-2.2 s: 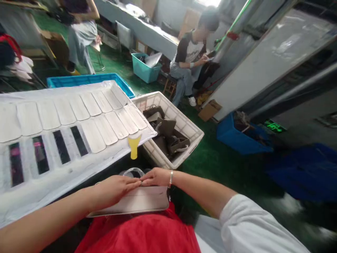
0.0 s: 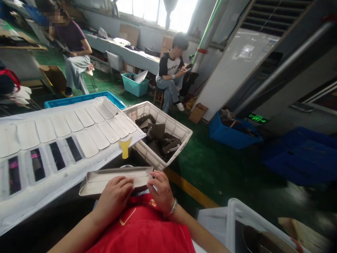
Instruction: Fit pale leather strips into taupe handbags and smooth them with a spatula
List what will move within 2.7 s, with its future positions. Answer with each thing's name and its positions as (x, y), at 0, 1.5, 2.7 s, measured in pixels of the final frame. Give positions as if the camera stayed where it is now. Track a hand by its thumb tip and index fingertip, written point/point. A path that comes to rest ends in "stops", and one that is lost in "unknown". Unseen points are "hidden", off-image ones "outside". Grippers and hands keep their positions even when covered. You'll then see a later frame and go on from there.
taupe handbag with pale strip: (116, 183) (113, 176) (109, 167)
left hand: (132, 189)/(134, 188) (127, 180)/(128, 177) (111, 177)/(109, 181)
right hand: (150, 184)/(147, 185) (138, 180)/(130, 189) (122, 176)/(114, 188)

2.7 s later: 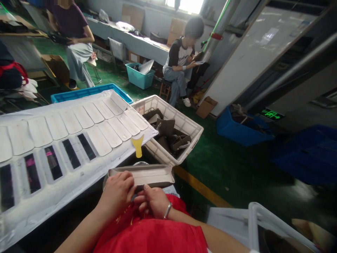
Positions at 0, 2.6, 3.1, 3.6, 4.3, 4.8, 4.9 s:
taupe handbag with pale strip: (140, 179) hidden hidden (133, 188) (145, 181) (140, 182) (139, 183)
yellow plastic spatula: (138, 145) hidden (142, 142) (170, 167) (180, 185) (174, 177) (174, 177)

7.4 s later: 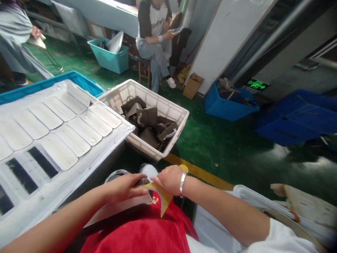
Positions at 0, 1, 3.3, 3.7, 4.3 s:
yellow plastic spatula: (166, 190) (157, 166) hidden (165, 183) (165, 193)
left hand: (147, 189)/(148, 178) (144, 178)/(135, 187) (139, 188)/(144, 184) unknown
right hand: (151, 178)/(162, 182) (138, 177)/(145, 171) unknown

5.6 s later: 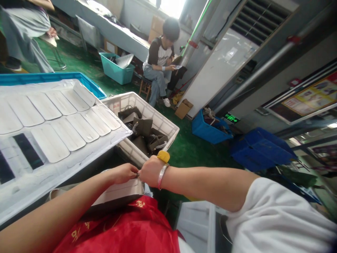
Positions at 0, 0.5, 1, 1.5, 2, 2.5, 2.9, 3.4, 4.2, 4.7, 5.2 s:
taupe handbag with pale strip: (103, 197) (104, 197) (98, 199) (103, 200) (100, 197) (99, 195) (96, 196) (92, 191) (95, 200) (99, 197) (104, 192)
yellow plastic spatula: (160, 164) (163, 191) (158, 195) (153, 200) (149, 197) (146, 198) (144, 198) (142, 190) (160, 173) (159, 154) (135, 158)
left hand: (138, 177)/(140, 180) (145, 176)/(141, 179) (141, 200)/(145, 174) (139, 195)/(150, 170) (133, 194)/(147, 171) (134, 209)/(145, 173) (133, 204)/(143, 172) (136, 194)/(143, 168) (138, 201)/(139, 176) (139, 200)/(141, 177) (132, 199)/(131, 174)
right hand: (143, 176)/(147, 181) (159, 176)/(161, 190) unknown

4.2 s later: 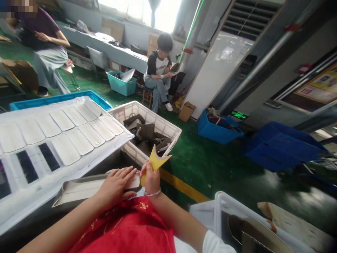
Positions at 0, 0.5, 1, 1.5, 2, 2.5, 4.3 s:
taupe handbag with pale strip: (96, 190) (99, 186) (103, 182) (105, 182) (103, 180) (97, 174) hidden
yellow plastic spatula: (153, 165) (153, 149) (131, 154) (106, 159) (75, 165) (78, 162) (78, 165)
left hand: (134, 192)/(136, 171) (135, 191)/(137, 171) (127, 188)/(127, 168) (48, 178)/(80, 172) (39, 183)/(71, 174) (54, 172)/(72, 176) unknown
right hand: (148, 161)/(144, 165) (148, 146)/(145, 149) unknown

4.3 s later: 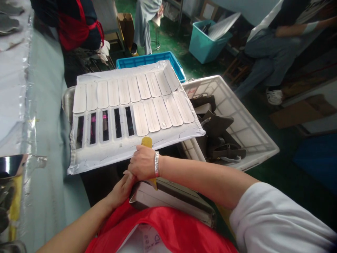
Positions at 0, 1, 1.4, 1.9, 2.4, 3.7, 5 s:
taupe handbag with pale strip: hidden (166, 209) (152, 202) (157, 218) (164, 244) (169, 209) (156, 189)
yellow plastic spatula: (147, 163) (157, 179) (166, 186) (180, 211) outside (118, 228) hidden
right hand: (127, 173)/(136, 171) (146, 173)/(153, 176) (149, 176)/(150, 175) unknown

